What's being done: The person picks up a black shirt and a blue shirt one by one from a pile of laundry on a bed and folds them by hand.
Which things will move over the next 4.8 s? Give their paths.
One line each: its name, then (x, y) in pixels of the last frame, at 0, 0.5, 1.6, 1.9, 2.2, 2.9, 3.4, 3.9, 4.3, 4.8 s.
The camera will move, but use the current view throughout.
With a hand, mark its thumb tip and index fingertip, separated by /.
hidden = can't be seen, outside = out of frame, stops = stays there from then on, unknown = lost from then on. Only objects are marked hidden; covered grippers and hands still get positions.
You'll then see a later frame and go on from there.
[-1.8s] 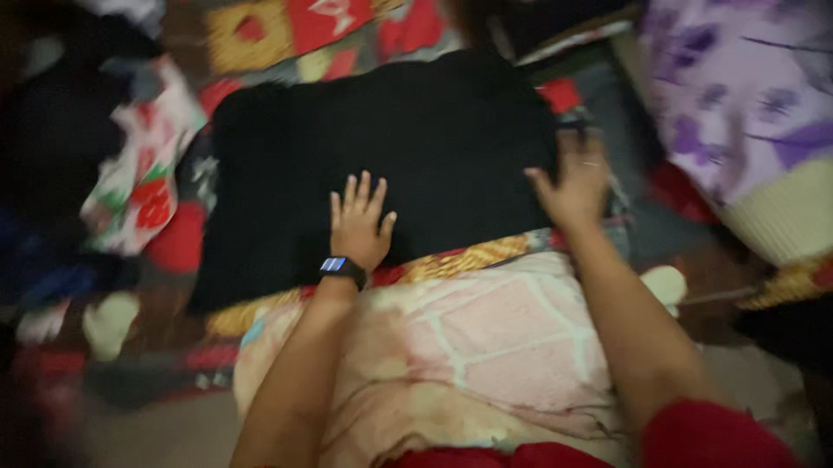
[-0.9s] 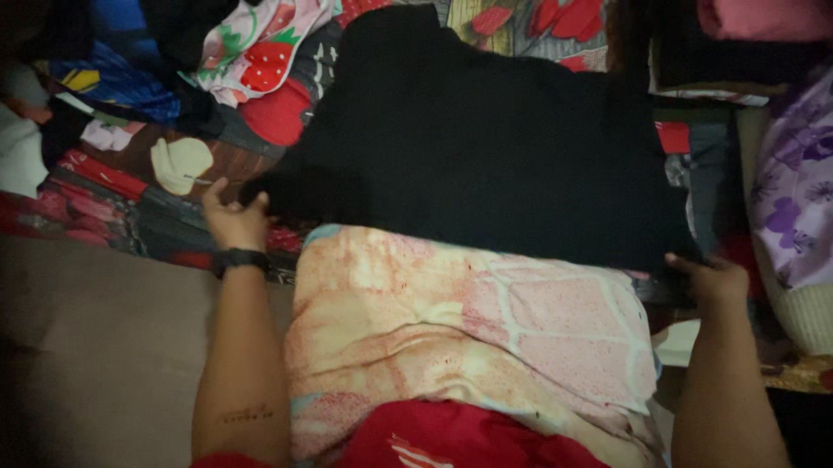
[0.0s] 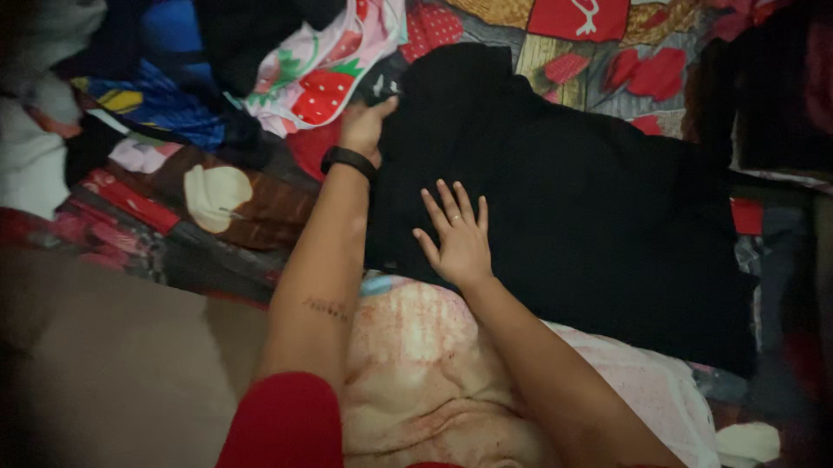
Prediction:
black T-shirt with white print: (540, 208) (543, 222) (521, 201) (524, 192) (563, 208) (550, 245) (547, 262) (525, 253) (545, 254) (594, 273)
left hand: (391, 102)/(387, 92) (396, 172)/(393, 151) (407, 198)/(387, 156) (409, 204)/(414, 171) (408, 203)/(406, 178) (404, 179)/(378, 151) (355, 205)/(325, 183) (397, 160)/(375, 144) (614, 286)/(626, 272) (666, 222)/(665, 211)
right hand: (416, 231)/(425, 191) (417, 235)/(434, 190) (546, 43)/(550, 54) (530, 60)/(539, 56) (486, 219)/(487, 199) (766, 202)/(766, 196) (760, 349)/(755, 336) (749, 255)/(753, 259) (757, 281)/(768, 278) (756, 279)/(793, 248)

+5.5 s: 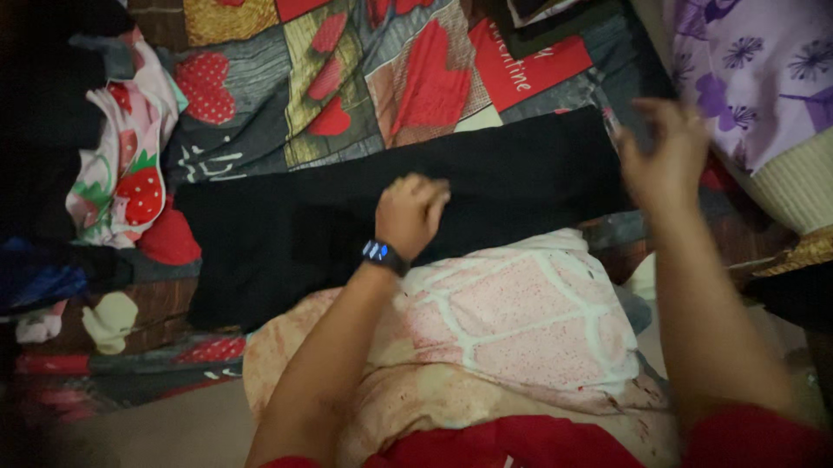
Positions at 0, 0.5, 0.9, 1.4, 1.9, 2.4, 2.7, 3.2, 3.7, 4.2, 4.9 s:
black T-shirt with white print: (404, 195) (409, 195) (403, 194) (397, 194) (389, 208) (391, 204) (400, 213) (365, 243) (345, 253) (387, 228) (403, 217)
left hand: (445, 196)/(446, 186) (445, 208)/(450, 194) (440, 212)/(442, 203) (438, 219)/(441, 210) (442, 206)/(437, 172) (432, 188)/(413, 149) (387, 197)/(372, 173) (227, 307)/(176, 292) (211, 332)/(200, 302) (235, 250)/(207, 235) (209, 219)/(199, 226)
right hand: (606, 145)/(606, 131) (505, 157)/(508, 121) (615, 110)/(629, 99) (615, 145)/(636, 113) (578, 93)/(588, 79) (471, 190)/(466, 148) (537, 146)/(568, 101) (316, 317)/(283, 294) (316, 305)/(301, 298) (327, 236)/(329, 209) (320, 242)/(319, 221)

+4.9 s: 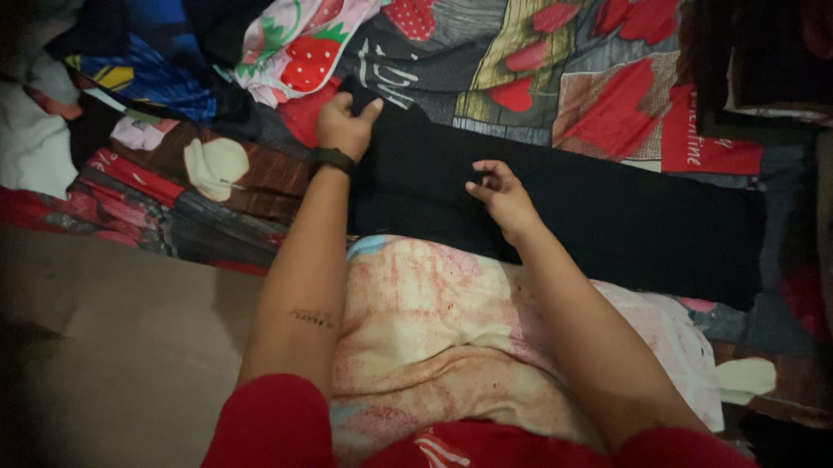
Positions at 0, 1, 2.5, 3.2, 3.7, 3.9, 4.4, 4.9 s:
black T-shirt with white print: (547, 208) (548, 216) (539, 210) (558, 216) (531, 207) (540, 213) (476, 199) (483, 193)
left hand: (382, 111)/(360, 111) (387, 131)/(379, 131) (392, 137)/(378, 136) (414, 144)/(405, 117) (497, 225)/(480, 178) (490, 234)/(471, 191) (525, 198)/(502, 201) (536, 233)/(544, 192)
right hand: (468, 188)/(473, 170) (495, 156)/(499, 152) (466, 140)/(478, 132) (515, 195)/(545, 159) (721, 269)/(769, 286) (714, 257)/(738, 263) (613, 214)/(631, 195) (597, 219)/(623, 204)

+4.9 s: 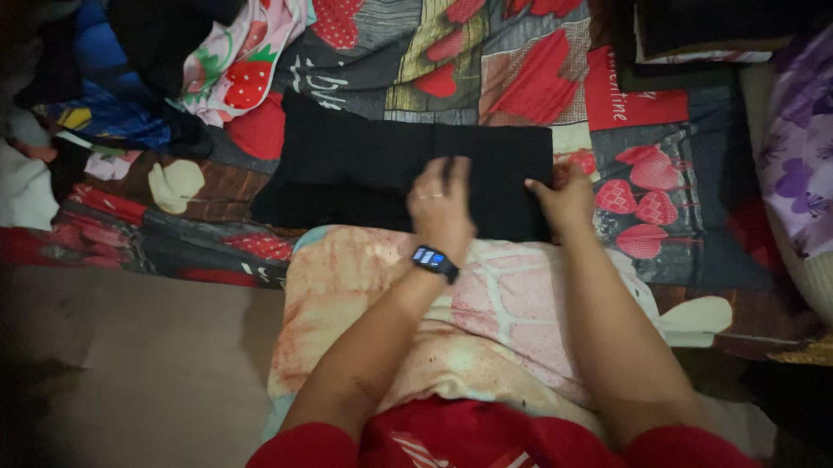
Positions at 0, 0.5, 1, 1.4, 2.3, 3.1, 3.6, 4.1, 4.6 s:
black T-shirt with white print: (410, 175) (401, 177) (454, 178) (478, 173) (444, 171) (469, 157) (463, 162) (481, 150) (566, 80)
left hand: (459, 205)/(456, 164) (493, 179)/(479, 143) (421, 181)/(427, 190) (350, 162)/(373, 165) (355, 193)/(354, 177) (391, 166)/(388, 161) (463, 166)/(452, 126) (449, 161)/(450, 160) (506, 11)/(541, 11)
right hand: (530, 185)/(554, 168) (537, 173)/(556, 150) (586, 177)/(591, 181) (601, 141)/(603, 115) (471, 166)/(501, 150) (444, 220)/(456, 179) (503, 170)/(516, 136) (558, 175)/(542, 167) (637, 57)/(635, 52)

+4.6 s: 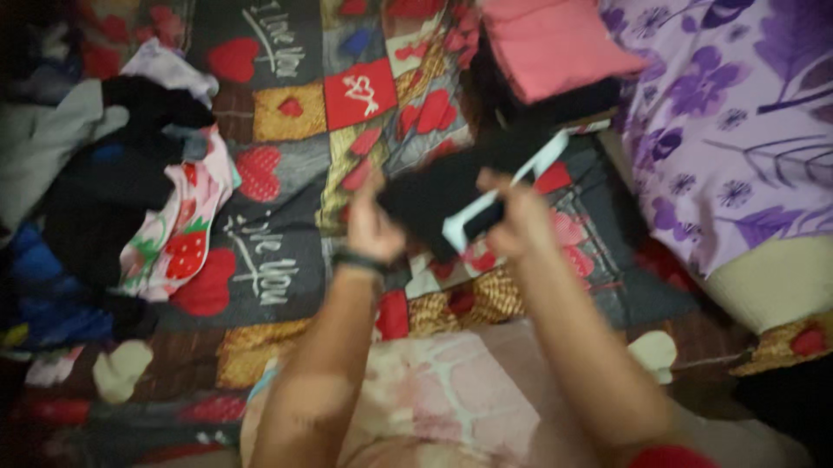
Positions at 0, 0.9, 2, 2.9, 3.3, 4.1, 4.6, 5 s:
black T-shirt with white print: (469, 186) (565, 30) stops
light blue shirt: hidden hidden outside (364, 332) (356, 331) (364, 340) (359, 325) (353, 316)
left hand: (379, 172)/(408, 163) (376, 188)/(375, 178) (91, 364)/(82, 339) (442, 419)/(422, 372) (410, 390)/(400, 367) (280, 459)/(248, 463) (254, 459)/(237, 447) (409, 368)/(383, 338)
right hand: (486, 176)/(487, 171) (451, 155)/(461, 136) (186, 297)/(176, 251) (459, 355)/(443, 342) (427, 388)/(425, 358) (436, 373)/(425, 354) (416, 357)/(414, 352) (417, 380)/(415, 376)

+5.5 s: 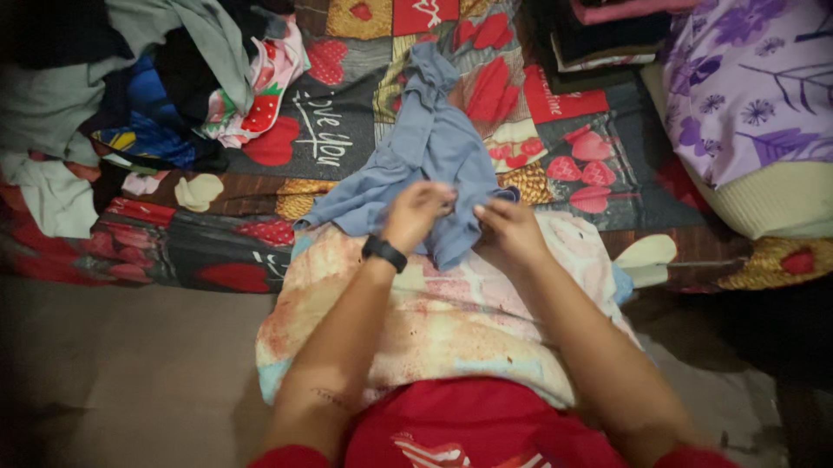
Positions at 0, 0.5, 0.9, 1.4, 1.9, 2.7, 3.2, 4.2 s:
light blue shirt: (419, 162) (476, 170) (453, 191) (456, 185) (443, 184) (465, 203) (475, 203) (442, 166)
left hand: (447, 193)/(448, 189) (352, 130)/(365, 128) (399, 124)/(410, 107) (402, 150)/(392, 131) (420, 123)/(445, 122) (427, 157)/(455, 171) (458, 156)/(488, 161) (409, 191)/(418, 184)
right hand: (476, 210)/(473, 210) (621, 132)/(600, 131) (474, 206)/(499, 154) (507, 178)/(501, 139) (469, 190)/(481, 180) (554, 110)/(554, 114) (476, 195)/(478, 175) (455, 236)/(454, 224)

